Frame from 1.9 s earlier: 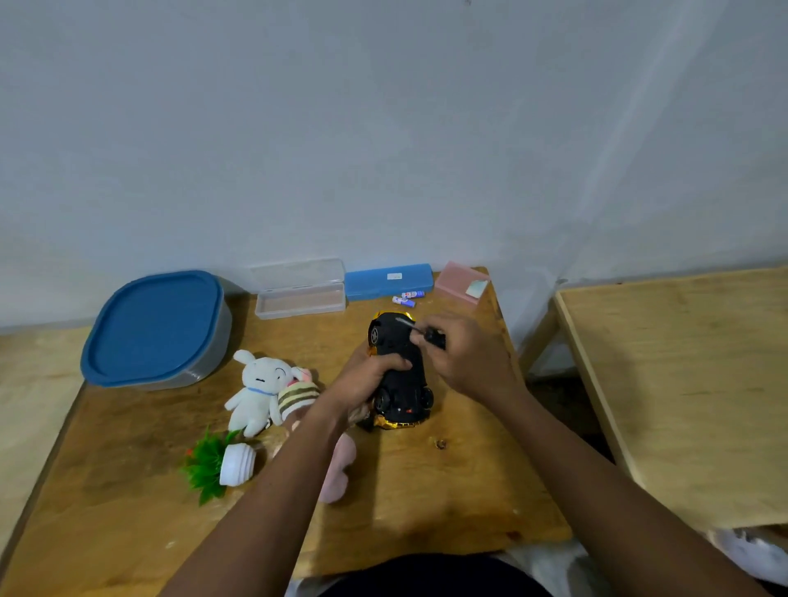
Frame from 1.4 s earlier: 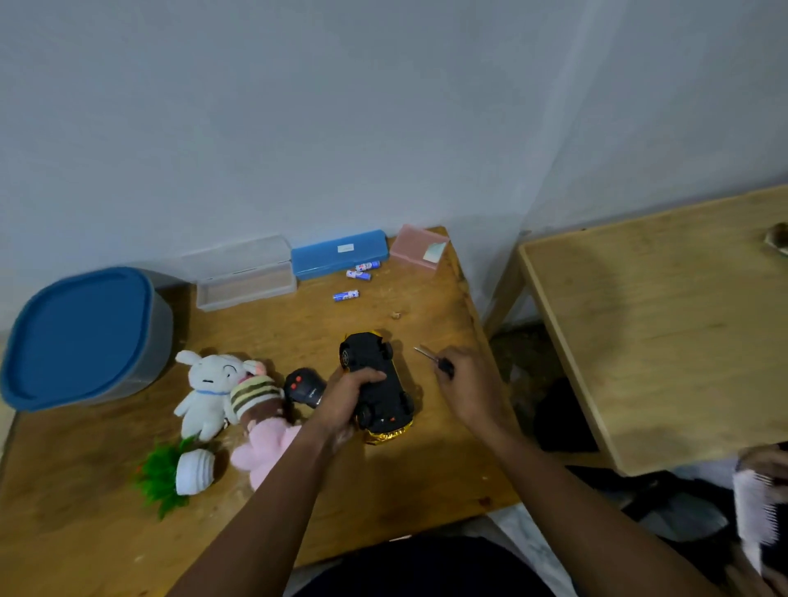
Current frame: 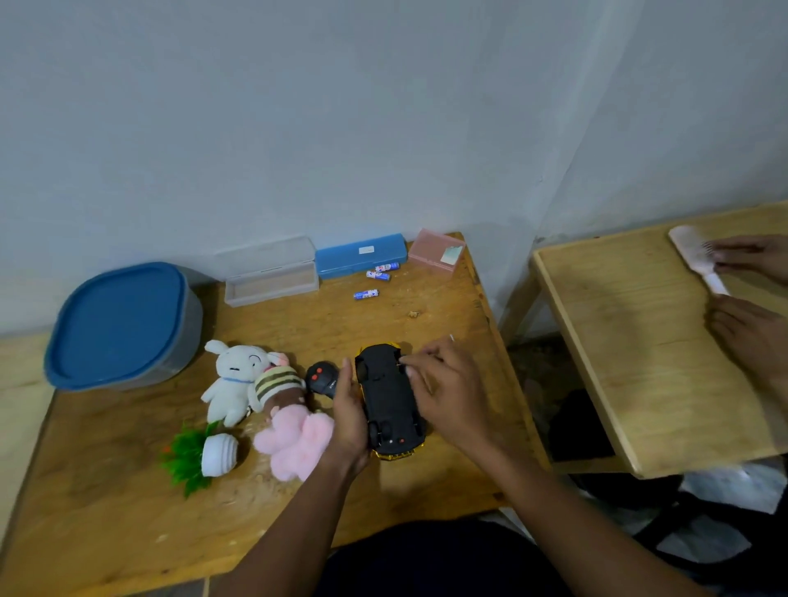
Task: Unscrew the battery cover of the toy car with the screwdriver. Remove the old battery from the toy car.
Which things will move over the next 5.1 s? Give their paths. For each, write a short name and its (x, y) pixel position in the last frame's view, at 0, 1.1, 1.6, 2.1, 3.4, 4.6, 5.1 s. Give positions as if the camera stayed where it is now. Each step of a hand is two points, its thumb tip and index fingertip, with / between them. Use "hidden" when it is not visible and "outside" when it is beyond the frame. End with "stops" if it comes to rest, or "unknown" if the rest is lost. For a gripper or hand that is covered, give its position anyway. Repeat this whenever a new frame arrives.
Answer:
black and gold toy car: (390, 401) (355, 381) (359, 384) (367, 379) (372, 369) (361, 361) (366, 360)
black battery cover: (390, 398) (411, 380) (410, 390) hidden hidden hidden hidden
blue and white battery: hidden (351, 369) (355, 372) (364, 366) (367, 353) (363, 361) (374, 361)
blue and white battery: hidden (355, 378) (359, 382) (368, 377) (369, 367) hidden hidden
blue and white battery: hidden (358, 389) (362, 393) (372, 387) (375, 377) hidden hidden
left hand: (353, 359)/(399, 365) (308, 342)/(369, 348) (318, 345)/(376, 352) (334, 344)/(379, 344) (333, 332)/(376, 334) stops
right hand: (411, 366)/(406, 354) (415, 379)/(403, 361) (418, 393)/(409, 370) (383, 363)/(382, 336) (373, 353)/(377, 338) (358, 362)/(357, 350) (359, 364)/(355, 351)

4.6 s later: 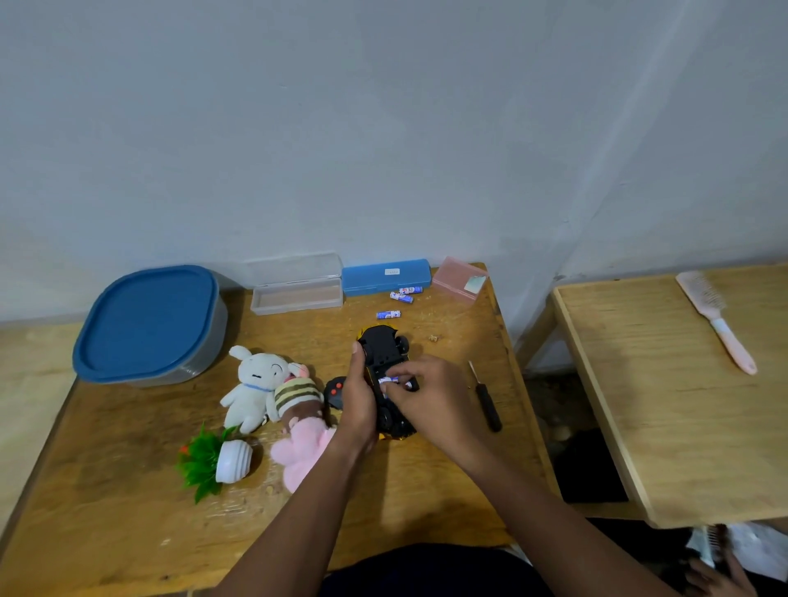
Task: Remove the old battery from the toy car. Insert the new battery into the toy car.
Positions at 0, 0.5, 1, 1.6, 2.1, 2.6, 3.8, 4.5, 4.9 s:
black and gold toy car: (387, 380) (391, 380) (390, 382) (392, 377) (389, 374) (392, 374) (401, 369) (400, 356) (400, 356)
blue and white battery: (392, 380) (403, 382) (406, 387) (446, 397) hidden hidden hidden hidden hidden
blue and white battery: hidden hidden (394, 381) (439, 376) (430, 377) (437, 371) hidden hidden hidden
left hand: (359, 343)/(398, 349) (364, 346)/(400, 350) (361, 342)/(400, 348) (369, 335)/(405, 343) (379, 340)/(382, 340) (368, 332)/(405, 340) (394, 344)/(372, 332) (451, 289)/(444, 291) (457, 292)/(446, 286)
right hand: (387, 381)/(386, 368) (388, 382)/(384, 370) (386, 384)/(381, 367) (424, 360)/(426, 367) (406, 371)/(400, 365) (406, 384)/(404, 370) (460, 305)/(461, 318) (452, 291)/(455, 266) (471, 295)/(461, 285)

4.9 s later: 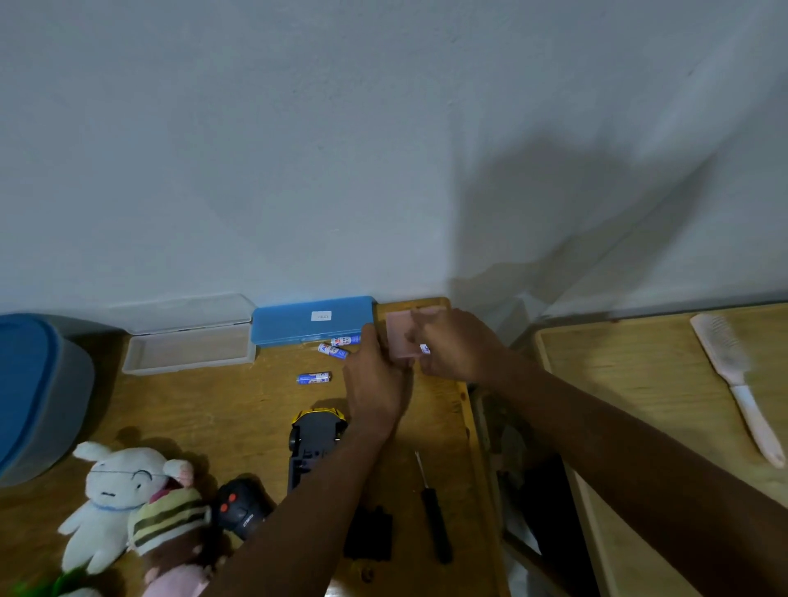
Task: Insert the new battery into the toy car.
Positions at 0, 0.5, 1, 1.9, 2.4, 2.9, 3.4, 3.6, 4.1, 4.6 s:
black and gold toy car: (315, 465) (315, 465) (315, 465) (315, 465) (315, 465) (318, 482) (319, 484) (305, 479) (269, 511) (261, 511)
blue and white battery: (314, 378) (314, 378) (314, 378) (314, 378) (314, 378) (314, 378) (314, 378) (307, 375) (316, 475) (269, 541)
small pink plastic box: (410, 334) (416, 329) (413, 323) (409, 326) (407, 312) stops
left hand: (405, 353)/(387, 350) (404, 356)/(399, 347) (401, 359)/(398, 358) (392, 359)/(382, 344) (394, 351)/(386, 331) (304, 455)/(293, 436) (297, 475)/(299, 462) (284, 472)/(277, 465) (243, 494)/(294, 478) (223, 492)/(292, 467)
right hand: (423, 358)/(412, 339) (414, 291)/(419, 285) (388, 328)/(395, 325) (418, 347)/(415, 324) (419, 337)/(414, 306) (336, 395)/(336, 378) (334, 384)/(326, 382) (315, 381)/(319, 380) (320, 482)/(315, 458) (265, 552)/(274, 550)

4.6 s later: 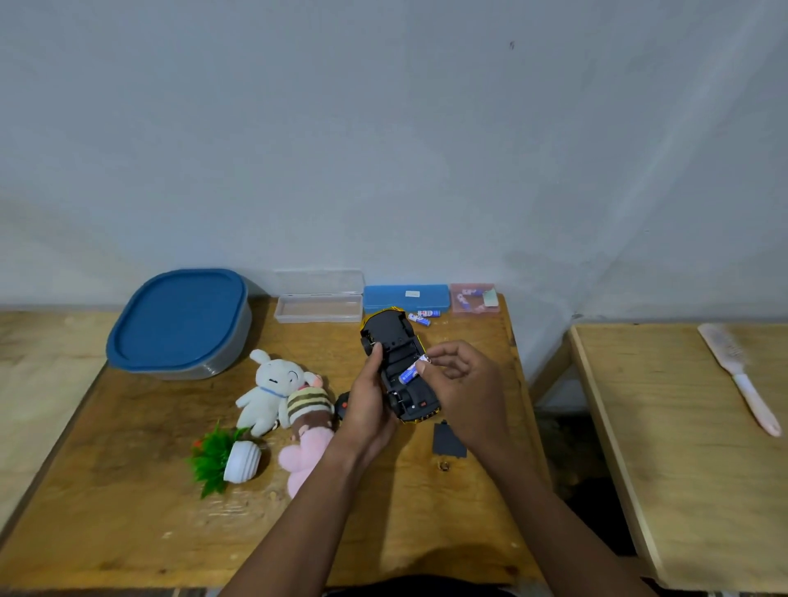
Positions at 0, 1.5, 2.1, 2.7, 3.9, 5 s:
black and gold toy car: (400, 366) (378, 357) (371, 359) (381, 376) (390, 364) (373, 339)
blue and white battery: (412, 370) (383, 367) (375, 372) (387, 385) (403, 373) (379, 351)
blue and white battery: (420, 320) (420, 320) (414, 323) (400, 361) (396, 362) (374, 342)
left hand: (382, 347)/(416, 349) (362, 335)/(377, 348) (358, 337)/(377, 348) (364, 356)/(393, 360) (374, 346)/(392, 348) (357, 321)/(383, 329)
right hand: (418, 363)/(426, 358) (417, 332)/(415, 330) (411, 319)/(414, 323) (405, 362)/(401, 355) (381, 368)/(425, 330) (415, 311)/(415, 321)

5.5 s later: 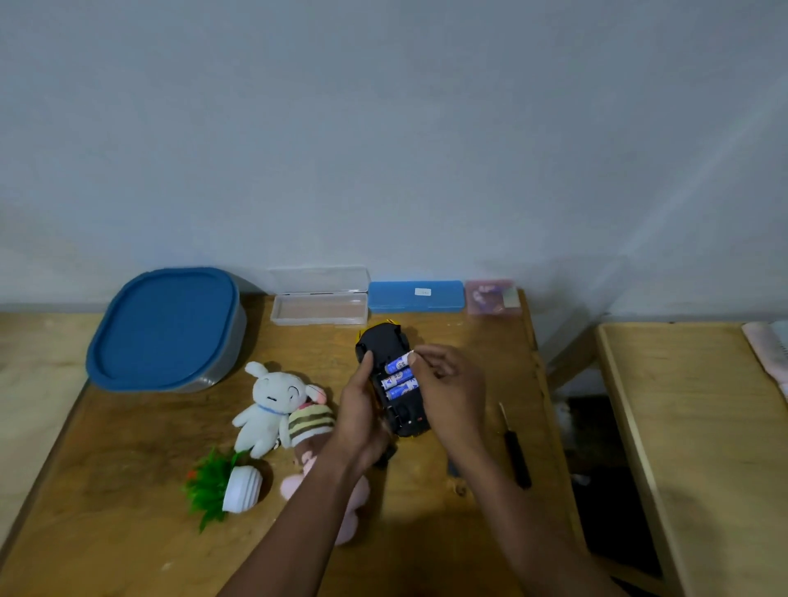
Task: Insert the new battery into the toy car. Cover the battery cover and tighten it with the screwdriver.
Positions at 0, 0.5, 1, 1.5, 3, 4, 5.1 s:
black and gold toy car: (395, 378) (400, 398) (390, 399) (406, 419) (435, 469) (443, 452) (447, 435)
black-handled screwdriver: (513, 448) (513, 448) (513, 448) hidden hidden hidden (513, 430)
black battery cover: (453, 468) (453, 468) (453, 468) (453, 468) (436, 464) (440, 450) (446, 434)
blue and white battery: (401, 389) (408, 412) (393, 414) (409, 428) hidden hidden hidden
blue and white battery: (396, 379) (402, 404) (390, 405) (408, 421) hidden hidden hidden
blue and white battery: (399, 363) (401, 391) (393, 394) (408, 408) hidden hidden hidden
left hand: (377, 356)/(411, 360) (388, 377)/(423, 383) (389, 382)/(401, 371) (401, 403)/(406, 397) (421, 426)/(453, 435) (435, 418)/(457, 421) (446, 408)/(450, 404)
right hand: (412, 358)/(414, 353) (414, 382)/(414, 371) (398, 394)/(410, 378) (437, 408)/(427, 394) (450, 458)/(443, 449) (445, 438)/(442, 425) (501, 430)/(504, 410)

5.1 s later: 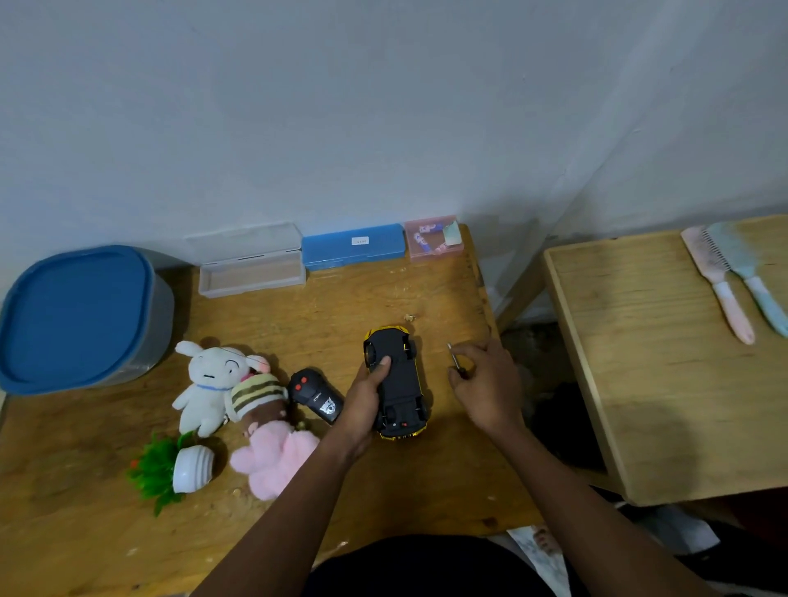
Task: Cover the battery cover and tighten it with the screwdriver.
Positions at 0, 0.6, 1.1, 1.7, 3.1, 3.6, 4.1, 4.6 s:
left hand: (390, 358)/(397, 353) (390, 364)/(398, 364) (390, 363)/(399, 360) (398, 375)/(398, 358) (401, 376)/(402, 359) (399, 375)/(402, 357) (399, 374)/(401, 350) (392, 368)/(409, 360)
right hand: (450, 370)/(452, 350) (450, 381)/(450, 370) (445, 364)/(444, 366) (412, 370)/(412, 364) (408, 375)/(404, 363) (408, 363)/(409, 361) (409, 362)/(409, 362) (413, 353)/(419, 358)

